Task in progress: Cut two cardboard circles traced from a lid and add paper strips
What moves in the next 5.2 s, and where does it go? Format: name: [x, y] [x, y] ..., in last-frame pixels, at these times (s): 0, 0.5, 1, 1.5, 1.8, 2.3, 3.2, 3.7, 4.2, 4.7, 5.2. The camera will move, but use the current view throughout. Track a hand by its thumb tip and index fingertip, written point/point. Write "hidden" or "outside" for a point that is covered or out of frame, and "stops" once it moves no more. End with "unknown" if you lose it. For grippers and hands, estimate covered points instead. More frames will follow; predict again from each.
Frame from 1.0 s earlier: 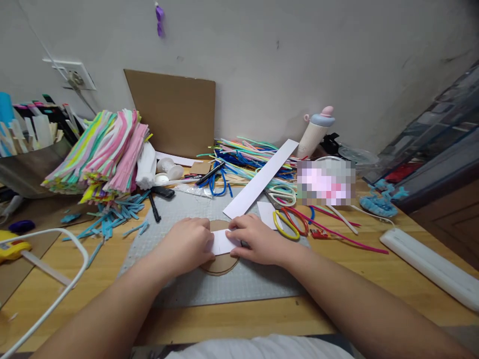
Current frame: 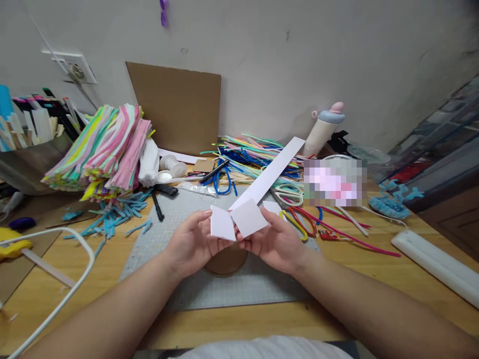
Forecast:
small white paper rectangle: [222, 224] [235, 229] [234, 229] [241, 226] [238, 236] [234, 238] [233, 238] [243, 226] [246, 228] [241, 286] [232, 256]
small white paper rectangle: [249, 218] [240, 229] [238, 229] hidden hidden hidden hidden hidden hidden hidden hidden
left hand: [215, 210]/[235, 214] [238, 248]/[238, 210] [237, 247]/[238, 210] [236, 241]/[234, 214] [239, 257]/[240, 233] [244, 260]/[242, 219] [242, 258]/[239, 234] [246, 257]/[235, 216] [236, 230]/[241, 241] [240, 277]/[249, 285] [239, 253]/[243, 255]
right hand: [258, 208]/[237, 215] [243, 247]/[239, 214] [241, 247]/[235, 216] [245, 242]/[250, 209] [239, 253]/[239, 213] [231, 261]/[231, 219] [230, 260]/[226, 227] [243, 236]/[241, 211] [261, 221]/[240, 214] [262, 318]/[223, 262] [256, 204]/[253, 202]

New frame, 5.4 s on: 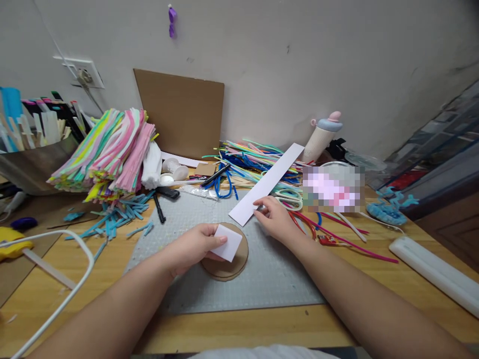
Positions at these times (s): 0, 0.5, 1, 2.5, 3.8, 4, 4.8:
small white paper rectangle: [228, 243] [224, 239] [219, 244] [231, 243] [233, 229] stops
long white paper strip: [268, 183] [268, 185] [270, 182] [275, 117] [277, 108] [282, 106] [275, 103]
scissors with yellow and red handles: [304, 222] [304, 222] [304, 222] [304, 222] [304, 222] [304, 222] [295, 227]
left hand: [236, 240]/[236, 241] [232, 237]/[229, 237] [225, 242]/[225, 241] [233, 245]/[232, 238] [243, 245]/[238, 227] [245, 246]/[240, 227] [239, 248]/[235, 228]
right hand: [255, 213]/[255, 206] [254, 198]/[254, 198] [267, 203]/[269, 196] [248, 241]/[260, 197] [232, 249]/[228, 220] [232, 249]/[227, 219] [292, 222]/[294, 229]

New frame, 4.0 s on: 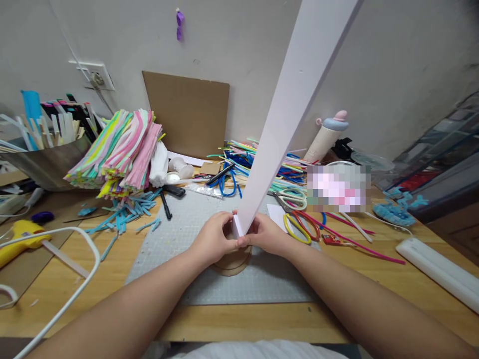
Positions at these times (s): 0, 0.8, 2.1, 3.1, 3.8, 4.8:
small white paper rectangle: [238, 225] [237, 228] [220, 214] [221, 217] [219, 217] [215, 212]
long white paper strip: [287, 105] [280, 103] [269, 86] [311, 97] [298, 97] [264, 93]
scissors with yellow and red handles: [298, 223] [298, 224] [266, 253] [247, 248] [247, 242] [253, 250]
left hand: [248, 242]/[244, 224] [243, 244]/[239, 225] [230, 223]/[223, 213] [225, 226]/[217, 219] [224, 224]/[215, 218] [222, 221]/[213, 215]
right hand: [236, 244]/[231, 216] [295, 220]/[298, 227] [255, 262]/[267, 258] [236, 249]/[253, 258] [236, 245]/[253, 250] [244, 252]/[259, 260]

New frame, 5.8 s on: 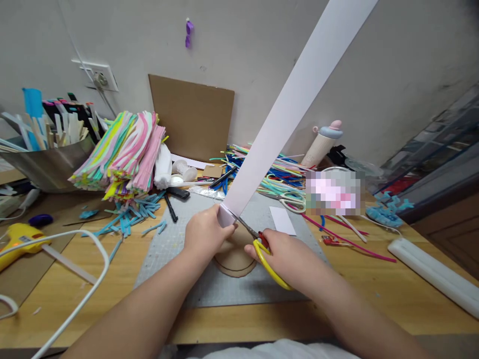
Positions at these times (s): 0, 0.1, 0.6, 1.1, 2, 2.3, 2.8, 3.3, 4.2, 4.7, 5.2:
small white paper rectangle: [225, 216] [225, 217] [227, 217] [230, 221] [231, 224] [228, 218] [231, 218] [233, 220] [242, 228] stops
long white paper strip: [290, 105] [288, 105] [293, 106] [295, 106] [257, 185] [257, 185] [261, 186] [269, 175] [283, 107] [269, 101] [293, 102]
scissors with yellow and red handles: [260, 242] [260, 244] [258, 240] [256, 238] [252, 238] [268, 225] [276, 194] [275, 184] [265, 214] [269, 220] [267, 227]
left hand: [232, 224]/[224, 220] [232, 224]/[223, 219] [234, 225]/[225, 218] [236, 227]/[227, 222] [239, 233]/[227, 227] [234, 228]/[227, 222] [242, 227]/[235, 222] [242, 231]/[237, 223] [251, 240]/[245, 228] [250, 241]/[246, 226] [253, 241]/[246, 221]
right hand: [248, 247]/[264, 252] [248, 247]/[264, 251] [244, 251]/[261, 247] [240, 244]/[258, 246] [234, 241]/[254, 251] [255, 220]/[264, 242] [264, 194]/[264, 194] [261, 190]/[268, 183] [258, 224]/[265, 215] [257, 231]/[257, 219] [256, 243]/[247, 217]

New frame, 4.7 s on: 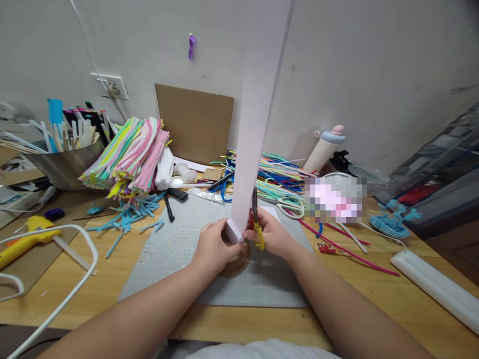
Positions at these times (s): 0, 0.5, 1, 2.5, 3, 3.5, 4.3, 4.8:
small white paper rectangle: [233, 232] [235, 231] [235, 229] [240, 217] hidden hidden [240, 219] [240, 218]
long white paper strip: [255, 110] [280, 110] [274, 115] [277, 108] [274, 106] [250, 106] [270, 102] [276, 102]
scissors with yellow and red handles: [256, 223] [255, 231] [256, 231] [263, 220] [265, 207] [258, 210] [262, 208] [262, 209]
left hand: [240, 243]/[237, 229] [244, 244]/[238, 224] [246, 246]/[239, 230] [248, 230]/[245, 219] unknown
right hand: [242, 234]/[245, 223] [243, 246]/[237, 220] [242, 244]/[237, 217] [250, 210]/[254, 215] [253, 214]/[258, 204] [251, 217]/[244, 203] [252, 215]/[245, 200] [252, 213]/[250, 204]

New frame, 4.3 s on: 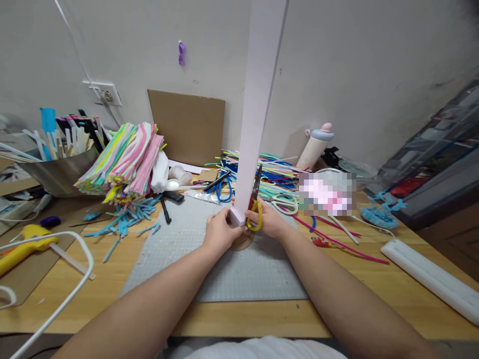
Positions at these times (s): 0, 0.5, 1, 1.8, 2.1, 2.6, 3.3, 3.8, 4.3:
small white paper rectangle: [235, 217] [235, 217] [214, 201] [217, 204] [221, 205] [221, 206] [224, 207] [221, 205] [227, 211]
long white paper strip: [257, 105] [262, 105] [232, 101] [255, 103] [272, 103] [261, 103] [275, 102] [264, 101] [278, 103]
scissors with yellow and red handles: [254, 205] [256, 207] [258, 214] [248, 226] [249, 224] [248, 224] [250, 227] [254, 231] [251, 225]
left hand: [245, 228]/[238, 217] [245, 227]/[240, 218] [224, 206]/[217, 197] [226, 209]/[219, 203] [228, 212]/[221, 205] [228, 211]/[221, 205] [230, 213]/[223, 210] [229, 212]/[222, 207] [234, 216]/[227, 212]
right hand: [245, 213]/[239, 199] [246, 210]/[244, 203] [248, 218]/[257, 214] [236, 229]/[252, 232] [238, 228]/[254, 232] [237, 228]/[255, 234] [239, 230]/[256, 233] [242, 234]/[258, 238] [240, 231]/[255, 229]

